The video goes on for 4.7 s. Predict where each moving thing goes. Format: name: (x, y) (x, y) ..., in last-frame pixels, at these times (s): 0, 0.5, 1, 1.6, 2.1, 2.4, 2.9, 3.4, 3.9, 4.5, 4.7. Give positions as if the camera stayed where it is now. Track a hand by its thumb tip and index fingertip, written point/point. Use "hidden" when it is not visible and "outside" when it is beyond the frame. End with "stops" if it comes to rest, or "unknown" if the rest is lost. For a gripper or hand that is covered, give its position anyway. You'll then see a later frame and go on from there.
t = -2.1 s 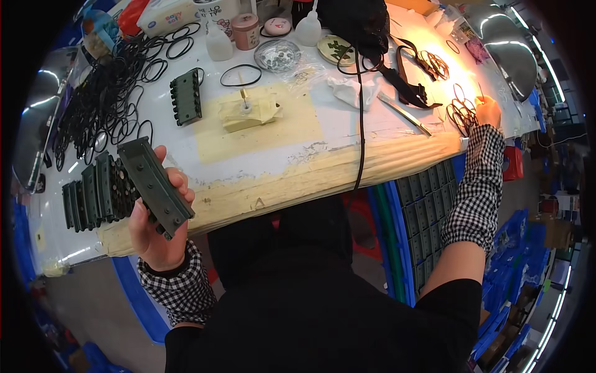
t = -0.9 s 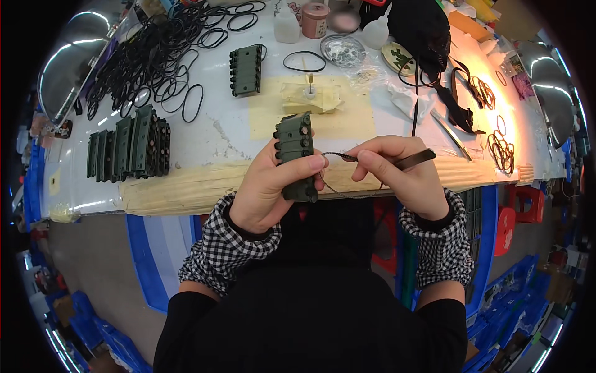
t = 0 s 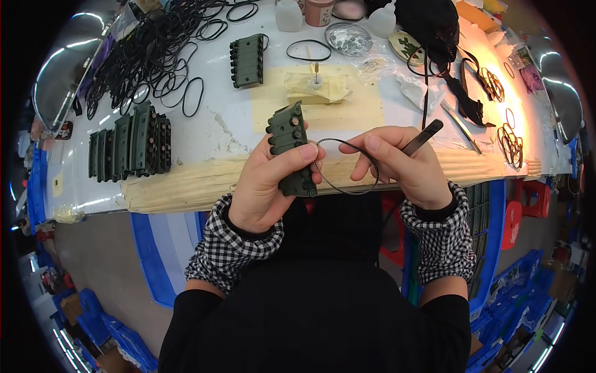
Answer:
green toy tank chassis: (292, 149) (303, 159) (298, 154) (271, 143) (265, 144) (259, 150) (247, 155) (240, 175) (254, 161) (276, 163) (287, 158)
black rubber track loop: (346, 166) (324, 174) (332, 161) (318, 169) (320, 171) (323, 174) (321, 176) (317, 182) (313, 176) (334, 164) (346, 181)
metal tweezers: (410, 147) (405, 151) (385, 155) (385, 162) (388, 163) (394, 162) (394, 164) (406, 169) (398, 197) (393, 192) (397, 177)
left hand: (309, 148)/(307, 125) (322, 162)/(322, 146) (326, 165)/(316, 145) (308, 152)/(288, 131) (303, 152)/(289, 136) (304, 162)/(286, 137) (298, 158)/(279, 145) (297, 176)/(254, 154) (301, 164)/(282, 150) (310, 171)/(278, 142) (321, 177)/(304, 144)
right hand: (368, 139)/(346, 149) (359, 150)/(340, 132) (341, 156)/(341, 160) (339, 175)/(330, 163) (342, 171)/(331, 155) (346, 169)/(335, 150) (343, 175)/(329, 152) (355, 176)/(343, 142) (342, 191)/(342, 167) (342, 170)/(338, 152) (348, 163)/(348, 162)

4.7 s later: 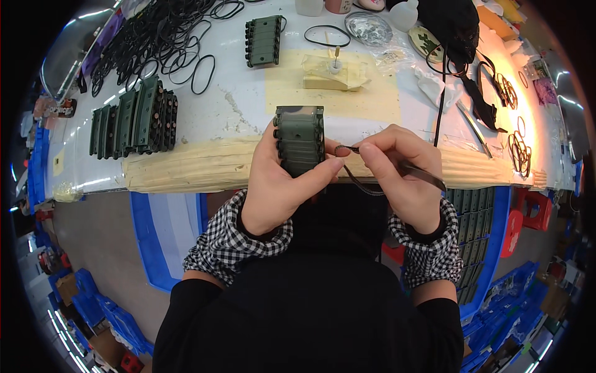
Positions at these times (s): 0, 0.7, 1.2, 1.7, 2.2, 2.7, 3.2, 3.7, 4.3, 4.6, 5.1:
green toy tank chassis: (300, 142) (314, 154) (323, 160) (318, 155) (317, 155) (319, 159) stops
black rubber track loop: (359, 171) (368, 161) (344, 161) (331, 153) (336, 147) (334, 155) (345, 156) (347, 165) (339, 156) (333, 154) (328, 154)
metal tweezers: (413, 171) (422, 168) (395, 158) (368, 172) (390, 158) (389, 158) (393, 169) (389, 152) (380, 158) (386, 179) (390, 180)
left hand: (335, 164)/(318, 129) (325, 142)/(333, 136) (321, 147)/(337, 137) (303, 134)/(325, 133) (309, 138)/(332, 129) (320, 149)/(331, 133) (325, 151)/(334, 137) (327, 154)/(335, 139) (323, 149)/(332, 137) stops
right hand: (364, 152)/(363, 151) (372, 140)/(375, 136) (352, 140)/(361, 144) (340, 154)/(352, 152) (342, 144)/(336, 129) (345, 142)/(344, 140) (361, 129)/(366, 128) (356, 141)/(358, 139) (352, 152)/(352, 150) (349, 150)/(346, 128) (348, 149)/(345, 130)

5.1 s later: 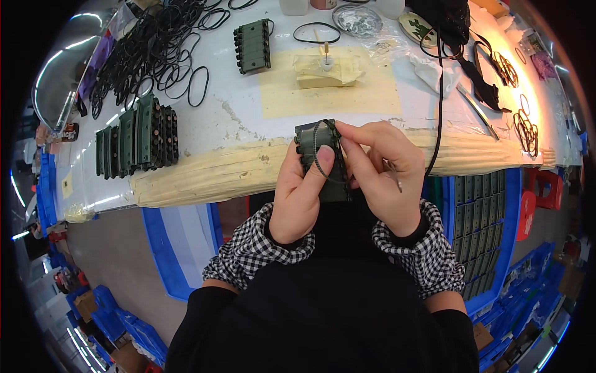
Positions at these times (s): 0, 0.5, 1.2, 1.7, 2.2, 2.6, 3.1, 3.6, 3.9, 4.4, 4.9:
green toy tank chassis: (323, 159) (324, 164) (323, 164) (321, 162) (323, 156) (330, 163) (325, 167) (308, 152) (314, 155) (314, 161) (316, 167)
black rubber track loop: (329, 153) (330, 156) (327, 154) (321, 149) (357, 163) (350, 164) (348, 164) (334, 163) (328, 159) (318, 155) (324, 156)
metal tweezers: (394, 173) (388, 165) (378, 184) (385, 182) (413, 175) (407, 182) (403, 210) (412, 191) (396, 191) (379, 206) (374, 208)
left hand: (319, 148)/(332, 132) (324, 151)/(330, 133) (313, 149)/(328, 135) (303, 141)/(327, 133) (334, 158)/(333, 134) (332, 156)/(341, 136) (328, 159)/(337, 138) (329, 159)/(335, 127) (320, 155)/(335, 121) (313, 149)/(329, 120) (310, 152)/(329, 127)
right hand: (348, 146)/(343, 127) (345, 155)/(343, 138) (349, 155)/(344, 136) (345, 159)/(337, 137) (390, 143)/(358, 157) (360, 157)/(358, 160) (358, 175)/(362, 177) (365, 152)/(362, 137) (350, 157)/(343, 135) (348, 163)/(338, 139) (350, 165)/(335, 143)

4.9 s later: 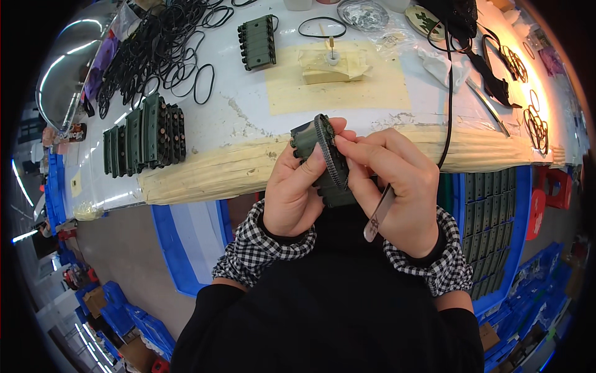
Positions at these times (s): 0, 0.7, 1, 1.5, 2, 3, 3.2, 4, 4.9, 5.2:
green toy tank chassis: (323, 163) (324, 164) (324, 165) (321, 161) (318, 162) (319, 149) (323, 150) (313, 150) (307, 153) (307, 150)
black rubber track loop: (331, 152) (328, 154) (328, 155) (328, 156) (337, 164) (343, 146) (347, 147) (336, 153) (322, 155) (318, 153)
metal tweezers: (382, 205) (384, 211) (376, 214) (393, 199) (378, 210) (383, 194) (387, 195) (353, 223) (325, 232) (321, 232)
left hand: (317, 148)/(336, 123) (312, 147)/(335, 123) (314, 146)/(335, 125) (311, 148)/(331, 128) (323, 158)/(331, 135) (334, 157)/(337, 130) (338, 160)/(338, 132) (313, 155)/(337, 136) (303, 146)/(330, 147) (298, 141)/(327, 146)
right hand: (357, 161)/(342, 139) (356, 164)/(347, 147) (356, 162)/(342, 142) (362, 158)/(348, 137) (351, 161)/(338, 140) (344, 163)/(351, 175) (344, 165)/(350, 177) (325, 173)/(343, 173) (312, 180)/(333, 178) (307, 182)/(328, 178)

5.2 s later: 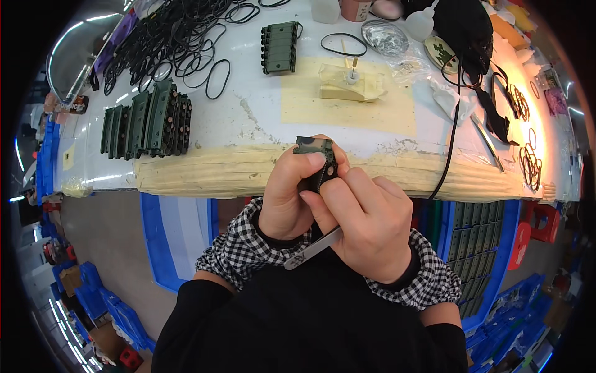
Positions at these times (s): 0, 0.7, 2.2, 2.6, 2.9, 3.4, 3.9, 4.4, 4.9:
green toy tank chassis: (317, 163) (322, 152) (302, 142) (315, 149) (322, 157) (320, 159) (317, 153) (320, 149) (324, 153)
black rubber track loop: (327, 168) (334, 164) (305, 147) (318, 160) (329, 167) (328, 165) (324, 156) (330, 150) (335, 153)
metal tweezers: (320, 244) (390, 219) (409, 342) (401, 259) (399, 230) (370, 225) (376, 242) (388, 216) (381, 240)
left hand: (310, 154)/(336, 162) (298, 121)/(336, 125) (271, 110)/(295, 117) (288, 118)/(315, 124) (301, 130)/(327, 136) (302, 128)/(325, 137) (297, 118)/(319, 125) (303, 111)/(324, 114) (302, 112)/(329, 110)
right hand: (313, 194)/(334, 194) (351, 174)/(362, 163) (370, 358)/(338, 351) (352, 248)/(340, 218) (354, 186)/(363, 172) (346, 175)/(345, 157) (342, 200)/(337, 188) (352, 194)/(356, 183) (356, 201)/(360, 194)

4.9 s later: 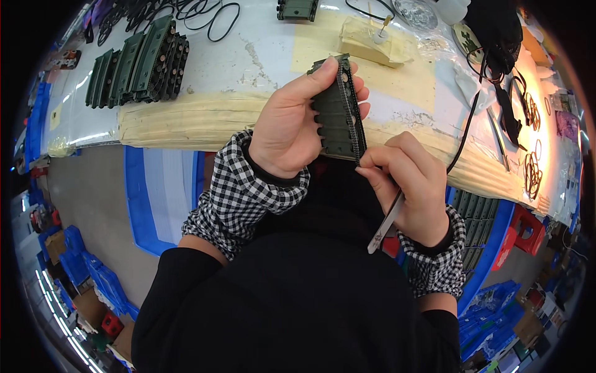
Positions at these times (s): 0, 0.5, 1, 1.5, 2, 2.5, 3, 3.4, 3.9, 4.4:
green toy tank chassis: (337, 110) (333, 102) (335, 102) (334, 107) (334, 115) (332, 105) (334, 108) (329, 114) (332, 126) (336, 122)
black rubber track loop: (351, 112) (344, 102) (346, 100) (345, 105) (347, 116) (358, 112) (363, 107) (343, 118) (342, 130) (345, 127)
metal tweezers: (389, 216) (392, 208) (380, 208) (379, 213) (386, 224) (414, 180) (430, 172) (428, 178) (425, 160) (410, 151)
left hand: (319, 62)/(349, 65) (312, 56)/(341, 60) (312, 59)/(341, 60) (308, 63)/(337, 64) (318, 74)/(344, 81) (351, 110)/(350, 98) (350, 118)/(352, 101) (309, 74)/(350, 91) (307, 84)/(342, 103) (305, 82)/(340, 97)
right hand: (366, 169)/(373, 161) (353, 158)/(368, 146) (351, 149)/(372, 127) (356, 161)/(373, 133) (365, 160)/(375, 143) (364, 127)/(376, 115) (368, 123)/(375, 120) (371, 108)/(373, 101) (457, 155)/(403, 116) (365, 140)/(382, 115)

